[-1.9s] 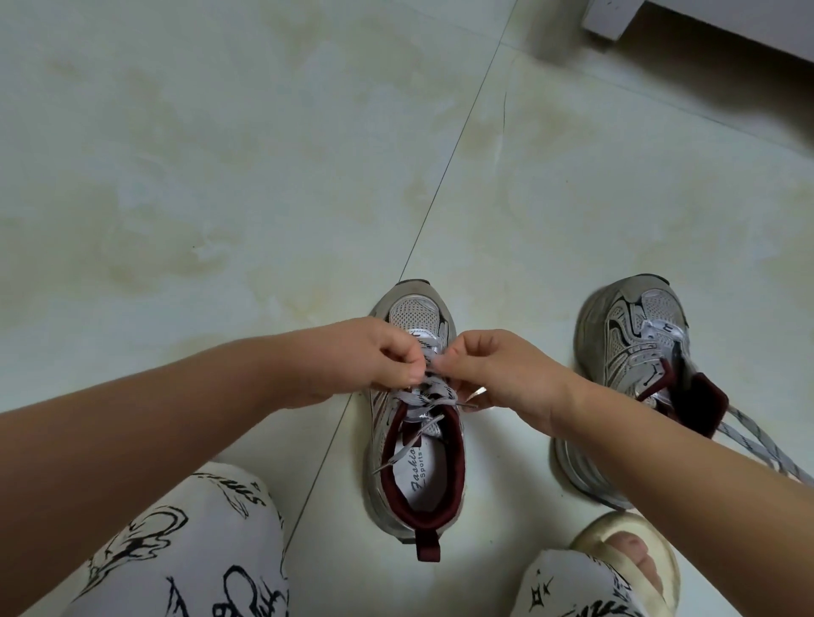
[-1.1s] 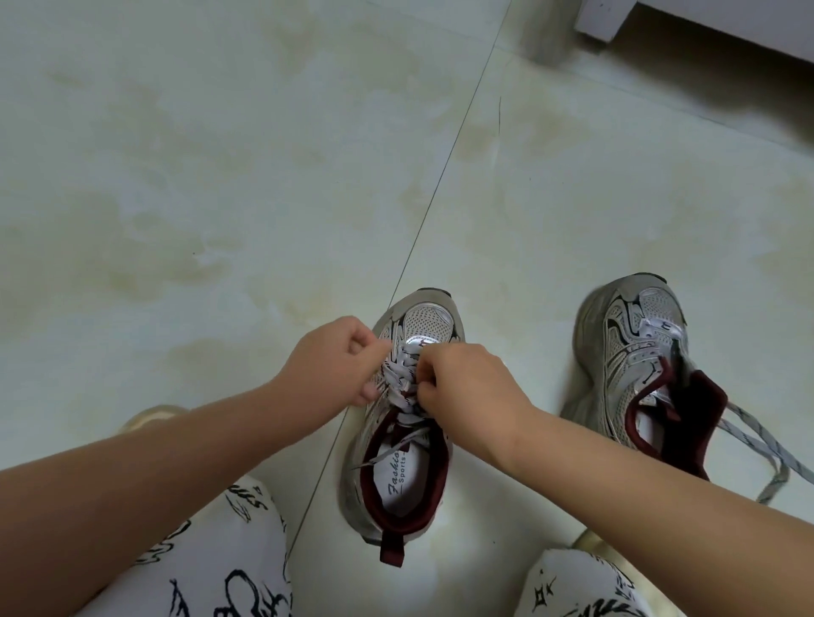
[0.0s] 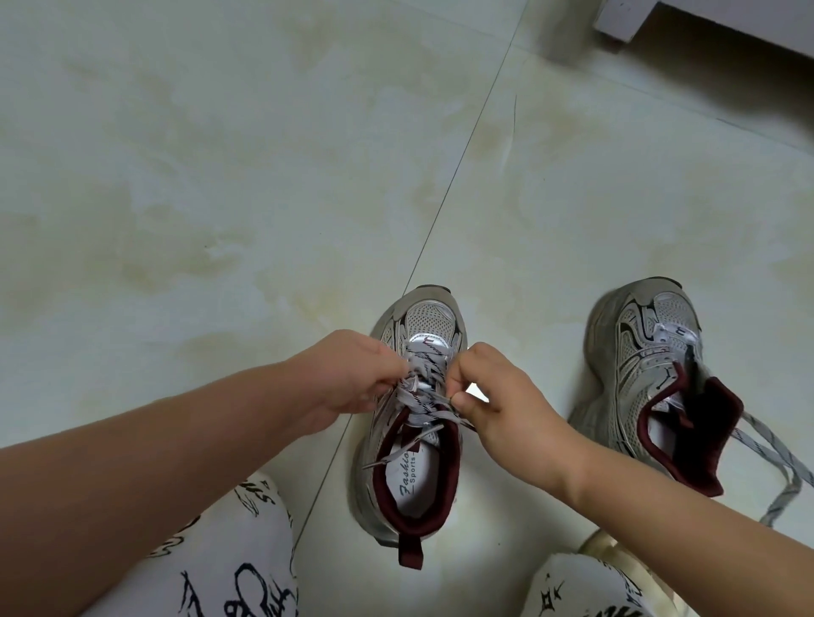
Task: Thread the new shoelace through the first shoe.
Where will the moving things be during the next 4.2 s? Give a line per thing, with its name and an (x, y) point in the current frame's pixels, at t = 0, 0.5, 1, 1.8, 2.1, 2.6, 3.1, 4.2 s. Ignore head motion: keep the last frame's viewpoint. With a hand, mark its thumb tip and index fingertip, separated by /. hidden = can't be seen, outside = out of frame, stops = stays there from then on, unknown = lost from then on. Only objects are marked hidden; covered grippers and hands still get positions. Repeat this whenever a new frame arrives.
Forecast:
left hand: (416, 367)/(410, 373) (402, 339)/(424, 321) (406, 319)/(393, 332) (396, 362)/(398, 362) (413, 357)/(413, 332) (427, 383)/(413, 378) (416, 395)/(402, 375) (409, 379)/(406, 394)
right hand: (456, 394)/(453, 401) (420, 366)/(435, 380) (421, 367)/(422, 375) (418, 390)/(442, 399) (419, 396)/(439, 400) (422, 378)/(423, 387) (430, 388)/(447, 395) (440, 396)/(453, 398)

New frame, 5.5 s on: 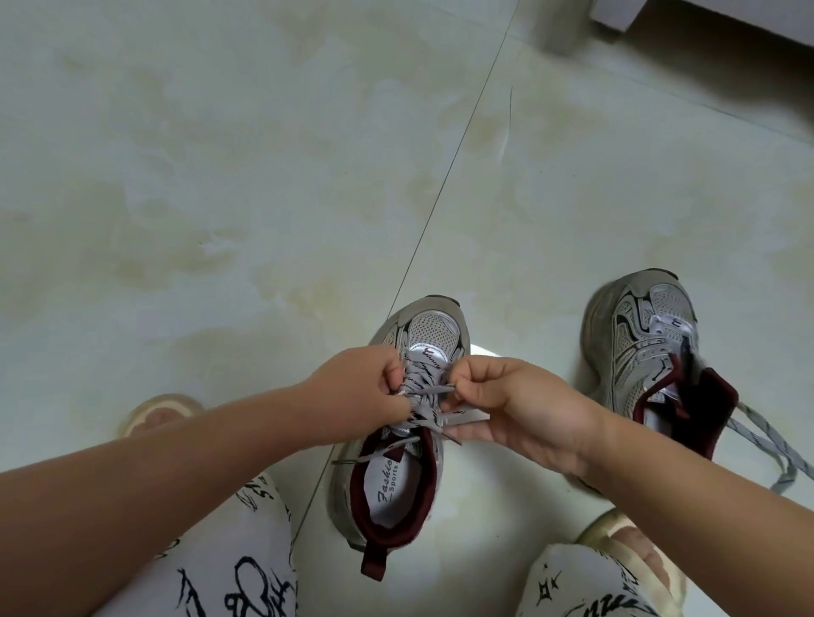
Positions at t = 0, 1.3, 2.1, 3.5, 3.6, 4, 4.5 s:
grey sneaker with maroon lining: (402, 429) (414, 392) (409, 390) stops
grey patterned shoelace: (424, 399) (431, 365) (418, 356) (414, 367) (412, 365) (418, 367) (419, 369)
left hand: (404, 401)/(400, 391) (407, 361)/(411, 366) (403, 369)/(390, 377) (387, 289)/(382, 314) (407, 323)/(397, 340) (404, 406)/(393, 399) (401, 385)/(398, 387)
right hand: (444, 393)/(459, 395) (456, 337)/(465, 331) (443, 363)/(438, 361) (422, 381)/(441, 376) (423, 368)/(445, 380) (449, 367)/(459, 375) (441, 352)/(450, 357)

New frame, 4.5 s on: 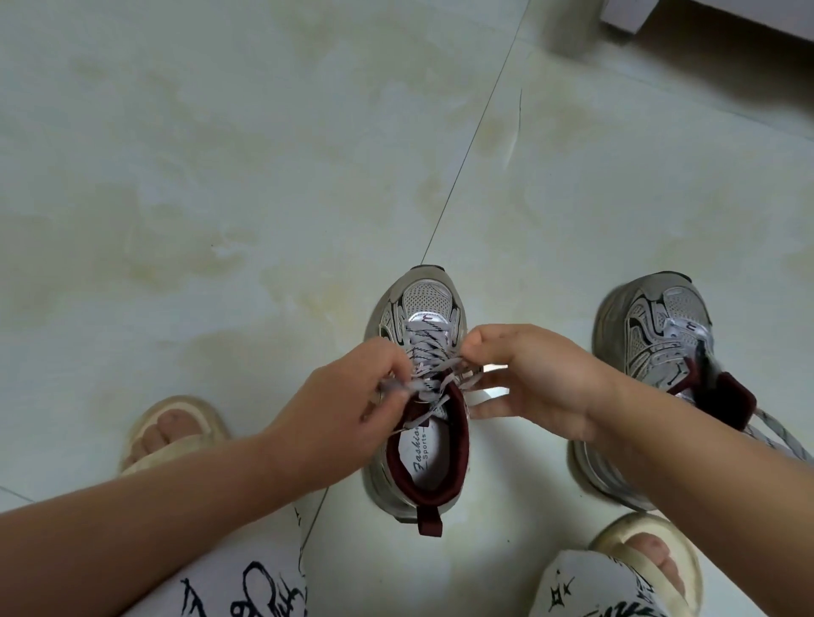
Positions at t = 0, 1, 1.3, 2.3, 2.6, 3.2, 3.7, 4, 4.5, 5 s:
grey sneaker with maroon lining: (420, 394) (421, 400) (423, 408) (418, 412) (417, 411) (417, 410) (418, 417) (415, 424) (415, 428) (424, 424)
grey patterned shoelace: (432, 371) (429, 379) (428, 381) (429, 378) (430, 376) (437, 378) (419, 386) (424, 393) (430, 396) (450, 383)
left hand: (414, 388)/(411, 390) (410, 346)/(408, 345) (415, 358)/(420, 349) (424, 399)/(407, 387) (419, 397)/(401, 389) (416, 392)/(402, 386) (423, 419)/(405, 402) (416, 412)/(396, 411) (408, 417)/(397, 412) (410, 437)/(398, 439)
right hand: (454, 355)/(463, 360) (434, 366)/(434, 378) (433, 371)/(439, 379) (437, 352)/(451, 383) (464, 346)/(479, 376) (466, 355)/(469, 379) (423, 384)/(447, 371) (454, 383)/(457, 402) (502, 341)/(530, 371) (486, 361)/(499, 389)

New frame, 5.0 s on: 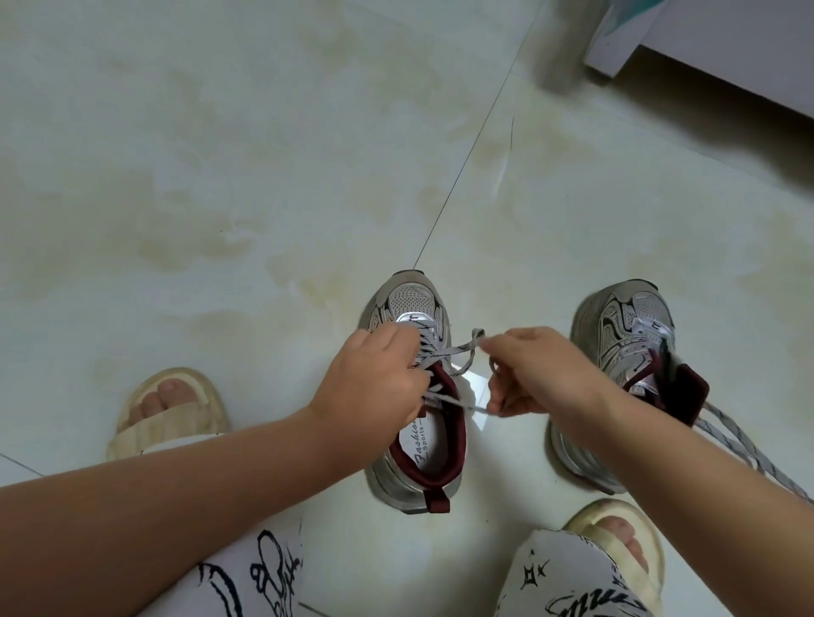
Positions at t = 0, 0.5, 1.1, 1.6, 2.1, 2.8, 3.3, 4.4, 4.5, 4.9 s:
grey patterned shoelace: (443, 356) (434, 368) (419, 342) (434, 351) (433, 346) (438, 349) (440, 351) (437, 342) stops
left hand: (403, 406)/(393, 404) (445, 377)/(435, 391) (439, 371)/(432, 371) (444, 366)/(417, 387) (449, 373)/(428, 383) (457, 387)/(441, 398) (446, 385)/(431, 384) (458, 381)/(443, 378) stops
right hand: (475, 338)/(486, 361) (430, 396)/(452, 391) (434, 369)/(446, 384) (450, 355)/(460, 350) (447, 361)/(462, 374) (465, 361)/(472, 376) (461, 367)/(455, 363) (454, 360)/(447, 357) (455, 352)/(452, 357) (456, 356)/(458, 354)

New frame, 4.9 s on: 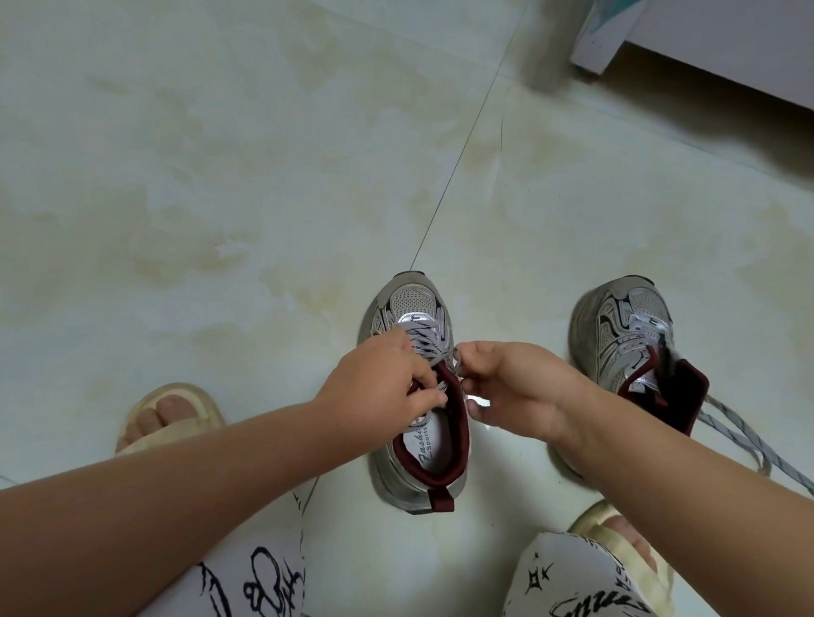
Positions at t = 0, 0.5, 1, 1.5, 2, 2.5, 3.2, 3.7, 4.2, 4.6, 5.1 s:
grey sneaker with maroon lining: (415, 393) (415, 394) (419, 393) (421, 392) (413, 377) (418, 367) (421, 357) (412, 359) (411, 357) (418, 373) (423, 378)
grey patterned shoelace: (432, 349) (435, 349) (432, 365) (444, 354) (427, 333) (436, 336) (436, 316) (429, 325) (422, 325) (419, 344) (418, 342)
left hand: (454, 385)/(443, 383) (441, 384)/(440, 395) (443, 334)/(419, 303) (428, 357)/(406, 387) (473, 282)/(452, 303) (461, 302)/(466, 294) (432, 302)/(427, 310) (407, 300)/(418, 288) (453, 294)/(440, 309) (408, 266)/(399, 262) (434, 252)/(423, 216)
right hand: (452, 362)/(454, 360) (440, 379)/(443, 342) (437, 362)/(446, 384) (469, 320)/(460, 330) (420, 324)/(426, 358) (458, 284)/(472, 271) (447, 320)/(470, 354) (483, 335)/(506, 358) (425, 341)/(425, 340) (435, 337)/(433, 354) (423, 335)/(435, 372)

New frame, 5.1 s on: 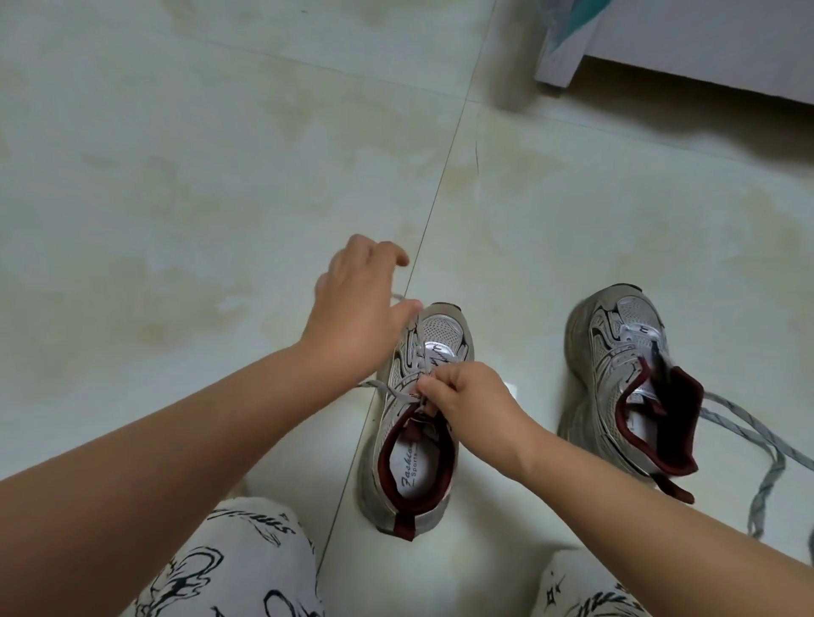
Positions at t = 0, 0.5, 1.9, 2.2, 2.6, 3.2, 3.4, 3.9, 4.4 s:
grey sneaker with maroon lining: (421, 419) (417, 421) (423, 407) (425, 405) (429, 402) (426, 398) (425, 397) (420, 394) (414, 402)
grey patterned shoelace: (412, 383) (434, 381) (427, 373) (430, 380) (433, 372) (433, 366) (435, 368) (420, 363) (417, 375)
left hand: (417, 295)/(404, 262) (430, 399)/(426, 399) (434, 388)/(439, 401) (417, 390)/(418, 392) (414, 378)/(409, 386) (459, 388)/(451, 373) (445, 369)/(442, 371) (423, 379)/(407, 369) (426, 361)/(419, 366)
right hand: (417, 375)/(432, 410) (423, 382)/(439, 367) (428, 408)/(442, 399) (449, 400)/(463, 411) (464, 383)/(475, 396) (444, 363)/(448, 346) (452, 381)/(430, 357) (426, 376)/(426, 381) (410, 373)/(411, 384)

